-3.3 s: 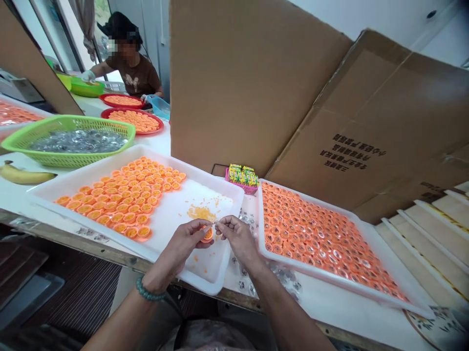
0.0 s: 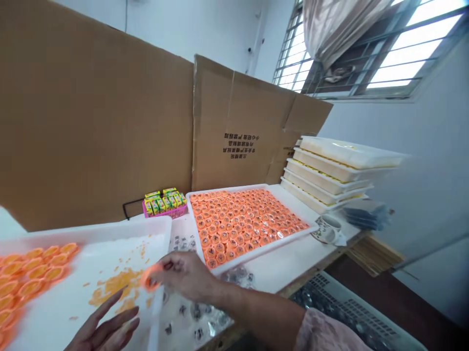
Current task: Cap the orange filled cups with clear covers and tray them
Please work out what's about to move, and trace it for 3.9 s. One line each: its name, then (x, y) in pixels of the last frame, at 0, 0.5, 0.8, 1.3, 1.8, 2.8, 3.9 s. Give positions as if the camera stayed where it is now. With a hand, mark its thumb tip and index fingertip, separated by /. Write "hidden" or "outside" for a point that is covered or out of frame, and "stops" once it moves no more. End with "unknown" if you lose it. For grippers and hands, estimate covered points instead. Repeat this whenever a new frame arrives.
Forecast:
orange filled cup: (151, 279) (234, 189) hidden hidden hidden hidden hidden
orange filled cup: hidden hidden hidden hidden hidden (49, 345) (112, 323)
right hand: (152, 274)/(154, 271) (233, 186)/(235, 188) (232, 187)/(235, 188) (183, 271)/(181, 280) (101, 305)/(98, 313) outside/(33, 349) (169, 305)/(162, 310)

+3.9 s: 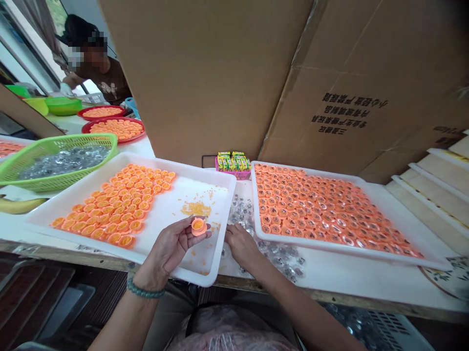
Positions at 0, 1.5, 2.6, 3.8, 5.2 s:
orange filled cup: (199, 226) (200, 228) (200, 231) (198, 226) (304, 176)
clear round cover: hidden (239, 242) (210, 226) (199, 223) (304, 175)
right hand: (227, 238)/(221, 238) (242, 242)/(243, 241) (216, 230)/(215, 222) (198, 222)/(204, 220) (308, 169)/(305, 173)

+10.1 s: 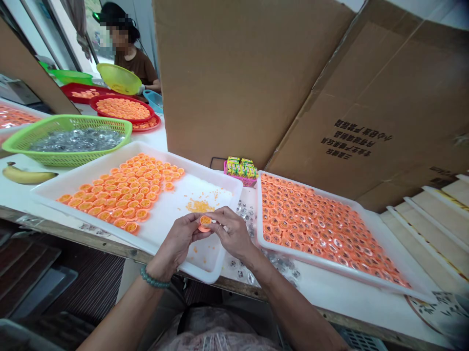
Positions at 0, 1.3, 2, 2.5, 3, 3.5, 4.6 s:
clear round cover: hidden hidden hidden hidden (234, 254) (244, 250) (218, 224)
right hand: (210, 223)/(203, 218) (233, 263)/(232, 267) (233, 249)/(233, 250) (228, 250)/(229, 245) (236, 259)/(232, 252) (242, 246)/(240, 248) (225, 225)/(223, 225)

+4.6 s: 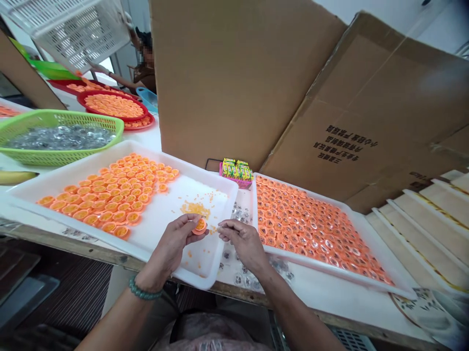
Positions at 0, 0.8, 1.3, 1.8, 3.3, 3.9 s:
clear round cover: (214, 228) (214, 225) (216, 223) (212, 223) (205, 224) (200, 224)
left hand: (202, 218)/(202, 220) (203, 218)/(203, 221) (202, 218)/(203, 219) (200, 218)/(202, 219) (208, 226)/(202, 213) (209, 228)/(202, 220)
right hand: (221, 229)/(219, 229) (221, 226)/(220, 218) (223, 224)/(223, 214) (217, 226)/(215, 220) (213, 225)/(208, 215) (206, 234)/(200, 221)

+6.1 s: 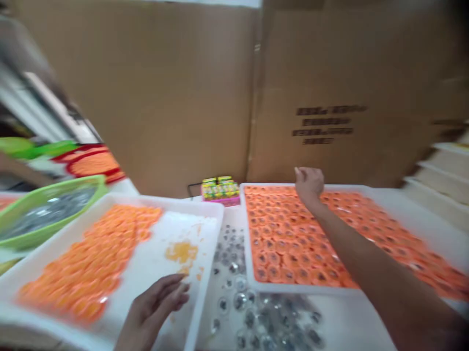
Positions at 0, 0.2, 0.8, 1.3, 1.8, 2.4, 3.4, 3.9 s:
orange filled cup: hidden hidden (150, 221) (149, 236) (147, 265) (146, 279) (155, 284) (155, 287)
right hand: (294, 172)/(293, 173) (213, 189)/(210, 188) (158, 222)/(147, 221) unknown

